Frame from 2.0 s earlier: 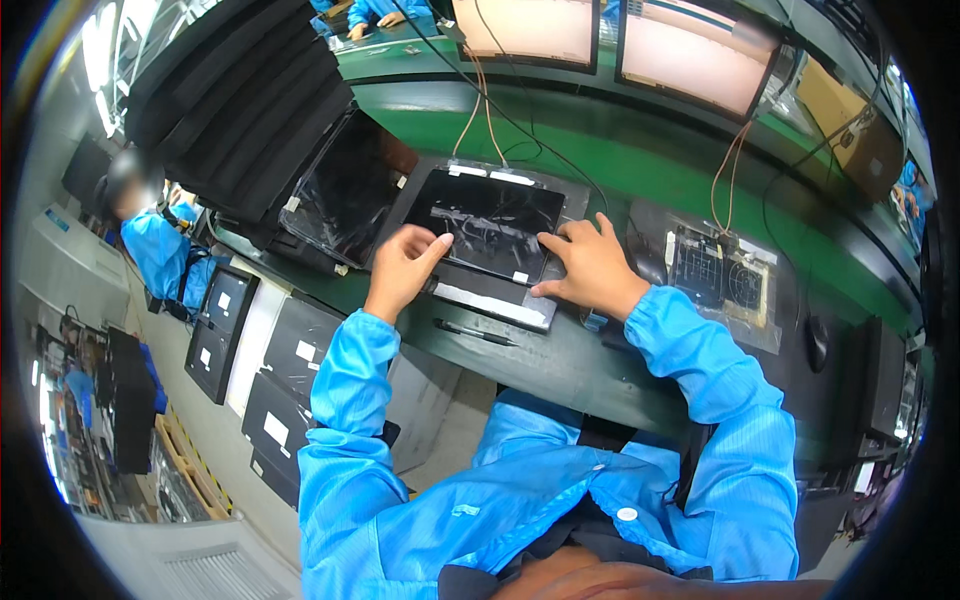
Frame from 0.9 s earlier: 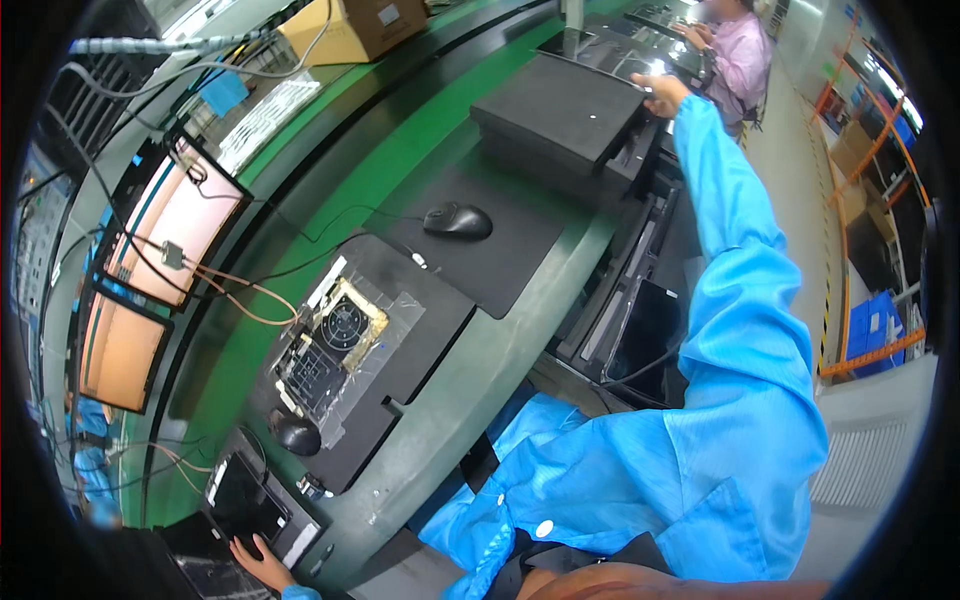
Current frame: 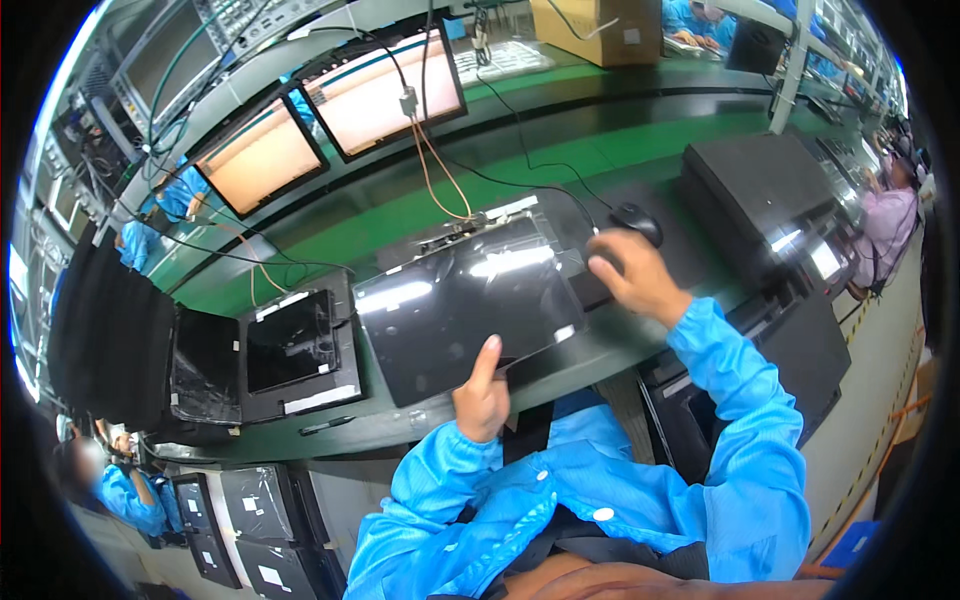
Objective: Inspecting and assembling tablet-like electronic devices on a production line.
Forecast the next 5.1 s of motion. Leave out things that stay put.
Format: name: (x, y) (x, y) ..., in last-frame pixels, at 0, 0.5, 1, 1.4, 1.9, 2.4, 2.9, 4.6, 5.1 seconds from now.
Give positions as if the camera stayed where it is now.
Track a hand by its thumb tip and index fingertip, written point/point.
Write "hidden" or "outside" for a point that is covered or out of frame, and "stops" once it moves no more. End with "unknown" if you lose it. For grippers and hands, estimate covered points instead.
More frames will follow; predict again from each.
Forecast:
black tablet with protective film: (465, 307) (426, 344) (426, 342) (419, 343) (423, 341) (426, 342) (492, 267) (466, 289) (466, 289)
black pen: (326, 424) (326, 424) (326, 424) (326, 424) (326, 424) (326, 424) hidden (289, 460) (267, 492)
black cable with white plug: (594, 232) (574, 252) (551, 274) (530, 294) (504, 316) (504, 324) hidden hidden hidden
left hand: (492, 346)/(488, 327) (434, 388)/(423, 364) (419, 389)/(432, 371) (406, 393)/(418, 376) (414, 391)/(422, 373) (421, 391)/(429, 372) (519, 284)/(531, 277) (310, 571)/(284, 579) (307, 563)/(281, 574)
right hand: (594, 270)/(598, 248) (608, 245)/(593, 225) (613, 241)/(609, 235) (552, 304)/(541, 288) (520, 329)/(511, 314) (519, 332)/(506, 320) (587, 298)/(573, 238) (318, 470)/(320, 456) (268, 507)/(273, 503)

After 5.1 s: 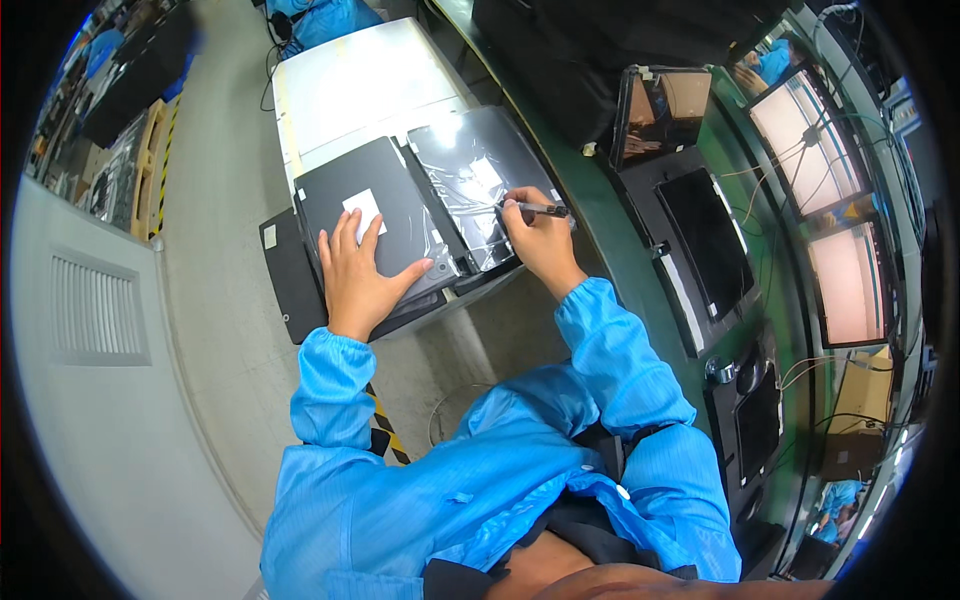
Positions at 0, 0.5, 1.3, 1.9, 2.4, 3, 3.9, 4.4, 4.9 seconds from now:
black pen: (535, 208) (417, 243) (563, 342) (679, 430) (674, 418) (729, 386) (728, 393) (729, 390) (737, 401)
stack of black foam trays with tablets: (420, 210) (420, 210) (420, 210) (420, 210) (437, 212) (435, 219) (441, 221) (441, 219) (436, 202)
left hand: (423, 269)/(375, 221) (342, 261)/(318, 219) (286, 249)/(304, 219) (497, 310)/(505, 296) (409, 234)/(430, 233) (412, 240)/(433, 255) (411, 251)/(434, 285) (408, 242)/(434, 274) (392, 240)/(420, 245)
right hand: (506, 207)/(507, 208) (388, 253)/(385, 246) (532, 323)/(526, 304) (673, 419)/(684, 408) (671, 415)/(683, 402) (717, 377)/(740, 365) (715, 380)/(738, 369) (714, 379)/(737, 367) (729, 383)/(752, 369)

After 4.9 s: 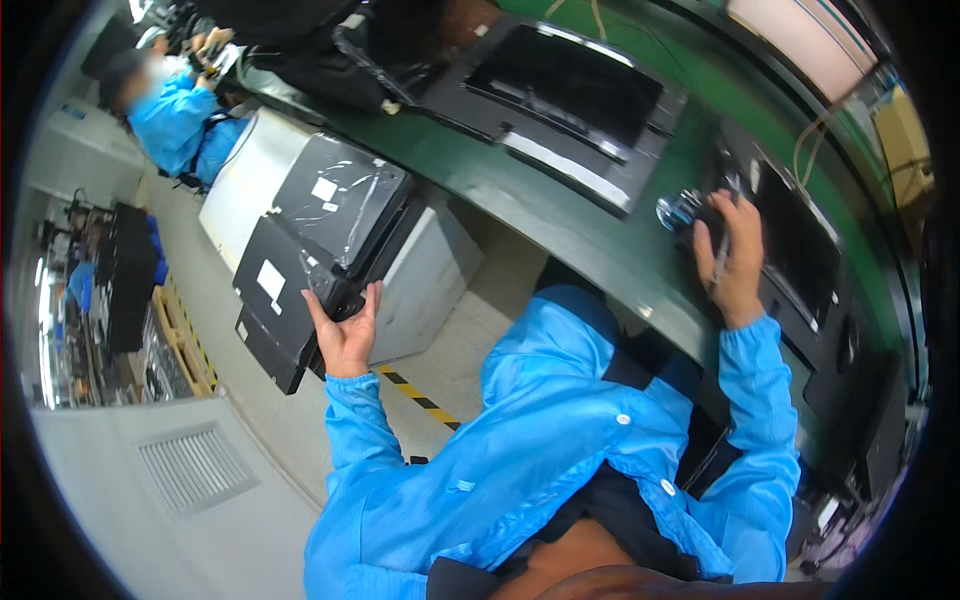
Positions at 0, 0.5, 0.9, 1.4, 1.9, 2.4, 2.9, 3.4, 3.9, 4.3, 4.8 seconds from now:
black pen: (723, 247) (711, 257) (684, 310) (672, 309) (664, 284) (672, 277) (681, 276) stops
black foam tray: (880, 428) (880, 428) (880, 428) (880, 428) (880, 428) (880, 428) (880, 428) (880, 428) hidden (905, 309) (414, 270)
stack of black foam trays with tablets: (315, 247) (272, 224) (264, 197) (271, 185) (253, 190) (246, 177) (245, 189) stops
left hand: (309, 294)/(345, 280) (255, 254)/(302, 250) (242, 225)/(287, 234) (277, 170)/(306, 163) (253, 174)/(302, 179) (245, 169)/(270, 170) (309, 186)/(318, 185) (426, 189)/(439, 195) (583, 361)/(595, 334) (625, 410)/(666, 175) (375, 370)/(373, 328)
right hand: (705, 230)/(718, 198) (696, 257)/(710, 234) (680, 316)/(697, 293) (693, 322)/(715, 298) (679, 303)/(698, 290) (680, 305)/(695, 295) (684, 310)/(696, 301) (883, 313)/(892, 313) unknown

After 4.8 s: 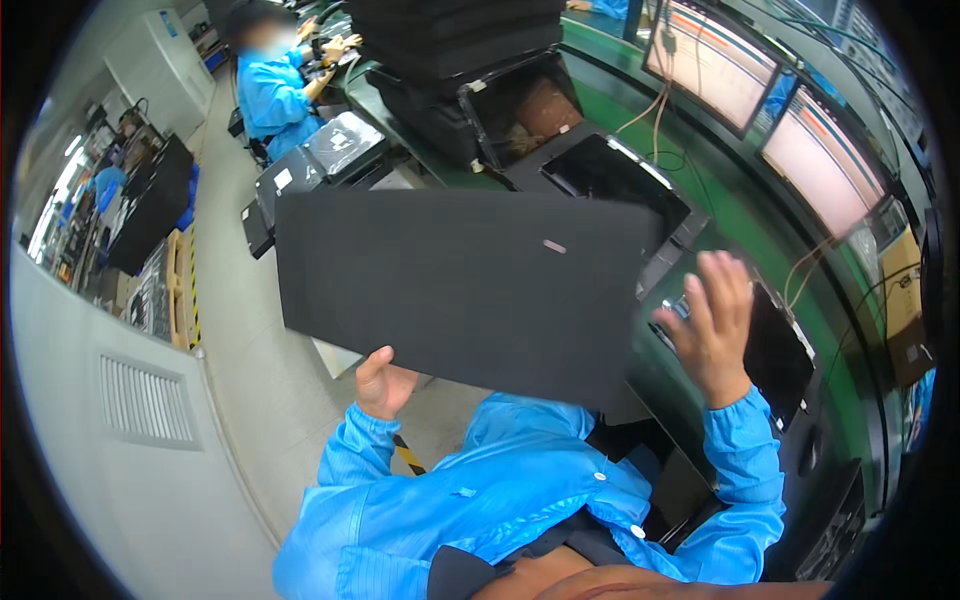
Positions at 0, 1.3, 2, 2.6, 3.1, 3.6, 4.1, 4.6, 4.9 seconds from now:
black tablet with protective film: (615, 177) (615, 177) (615, 177) (615, 177) (618, 196) (418, 207) (412, 235) (427, 234) (427, 234)
black foam tray: (465, 285) (382, 281) (382, 282) stops
left hand: (395, 360)/(406, 326) (432, 303)/(412, 261) (429, 302)/(407, 262) (497, 273)/(503, 240) (587, 216)/(614, 197) (376, 210)/(376, 202) (383, 225)/(388, 222) (476, 287)/(478, 296) (596, 416)/(593, 420)
right hand: (665, 316)/(685, 284) (592, 390)/(590, 367) (586, 394)/(583, 368) (682, 261)/(689, 255) (670, 240)/(678, 230) (720, 291)/(739, 278) (715, 306)/(743, 285) (846, 494)/(844, 505) (825, 540)/(824, 556)

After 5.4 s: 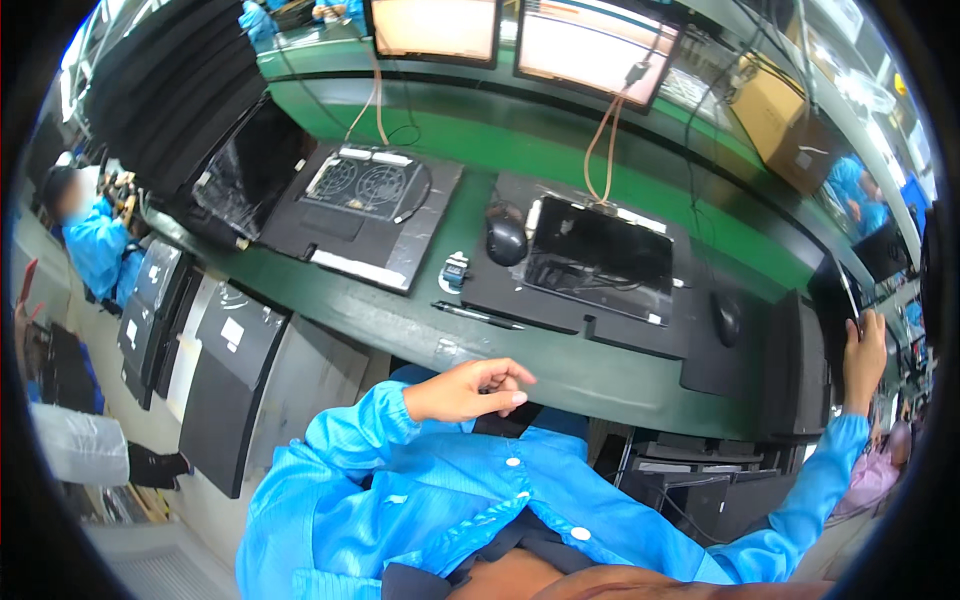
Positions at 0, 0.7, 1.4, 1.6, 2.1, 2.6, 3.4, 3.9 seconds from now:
black tablet with protective film: (834, 307) (312, 305) (306, 286) (308, 286) (332, 211) (356, 200) (366, 196) (366, 196)
black cable with dark plug: (402, 217) (410, 212) (367, 283) (372, 284) hidden hidden (433, 211) (433, 211)
left hand: (520, 405)/(534, 394) (305, 331)/(319, 309) (300, 316)/(312, 298) (302, 315)/(314, 296) (339, 219)/(356, 213) (344, 230)/(337, 237) (339, 248)/(332, 226) (614, 330)/(620, 267)
right hand: (859, 323)/(869, 322) (421, 219)/(421, 204) (381, 301)/(379, 280) (387, 302)/(385, 282) (386, 258)/(411, 221) (407, 261)/(426, 210) (654, 266)/(656, 254) (691, 288)/(694, 280)

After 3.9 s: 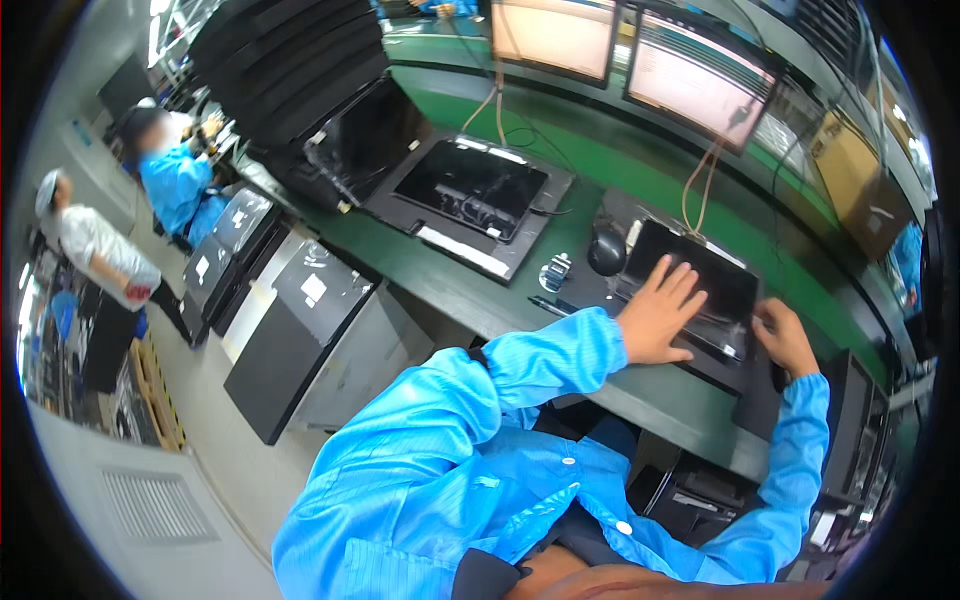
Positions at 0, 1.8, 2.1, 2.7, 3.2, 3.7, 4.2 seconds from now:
black tablet with protective film: (690, 285) (282, 369) stops
black tablet with protective film: hidden (879, 437) (879, 437) (875, 418) (897, 406) (666, 343) (549, 242)
black cable with white plug: (758, 319) (714, 352) (714, 352) (714, 352) (714, 352) (684, 336) (641, 313)
left hand: (686, 354)/(701, 295) (616, 386)/(602, 382) (604, 378)/(593, 375) (589, 367)/(577, 369) (607, 364)/(599, 364) (608, 348)/(624, 335) (509, 241)/(518, 241)
right hand: (759, 328)/(763, 320) (770, 366)/(786, 348) (771, 356)/(785, 340) (853, 434)/(862, 445) (892, 445)/(898, 435) (716, 357)/(727, 319) (637, 336)/(643, 310)

